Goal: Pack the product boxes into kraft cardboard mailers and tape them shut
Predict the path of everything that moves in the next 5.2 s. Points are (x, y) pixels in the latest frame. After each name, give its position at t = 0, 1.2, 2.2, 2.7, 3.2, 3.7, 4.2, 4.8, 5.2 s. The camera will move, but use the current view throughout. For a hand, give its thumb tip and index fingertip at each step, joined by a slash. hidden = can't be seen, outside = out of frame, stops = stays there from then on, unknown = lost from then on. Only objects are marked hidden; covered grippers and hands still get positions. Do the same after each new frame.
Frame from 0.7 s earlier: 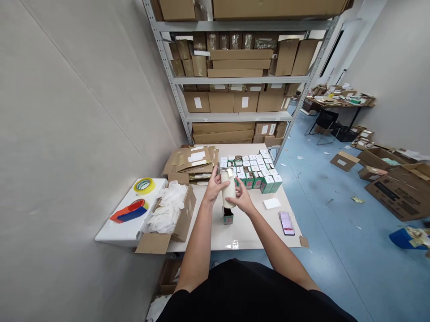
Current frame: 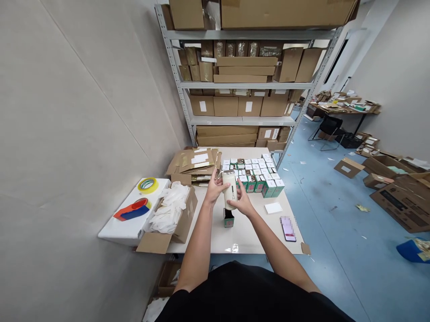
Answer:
cream cylindrical bottle with silver cap: (230, 190) (226, 202) (227, 209) (228, 215) (227, 215) hidden hidden hidden hidden
left hand: (231, 183)/(217, 167) (226, 193)/(221, 185) (230, 213)/(227, 203) (231, 217)/(229, 211) (221, 213)/(220, 210) (225, 217)/(224, 208) (227, 220)/(227, 214) stops
right hand: (227, 201)/(238, 179) (233, 213)/(235, 201) (233, 209)/(234, 216) (235, 210)/(236, 217) (234, 211)/(232, 215) (234, 218)/(234, 213) (234, 218)/(232, 213) (234, 218)/(231, 217) (235, 221)/(232, 219)

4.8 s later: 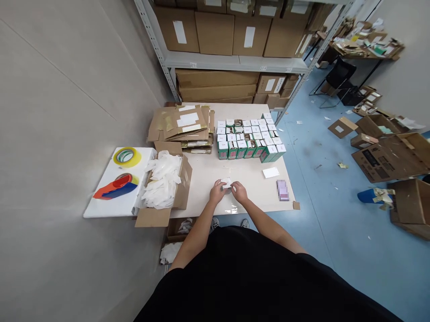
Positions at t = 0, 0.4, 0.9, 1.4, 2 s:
green and white product box: (226, 186) (226, 187) (219, 179) (215, 168) (214, 170)
left hand: (226, 189)/(227, 184) (225, 191)/(227, 185) (216, 185)/(220, 176) (214, 178)/(215, 168) (212, 175)/(208, 164)
right hand: (233, 188)/(229, 186) (233, 190)/(231, 188) (224, 185)/(223, 179) (219, 179)/(217, 168) (228, 180)/(225, 171)

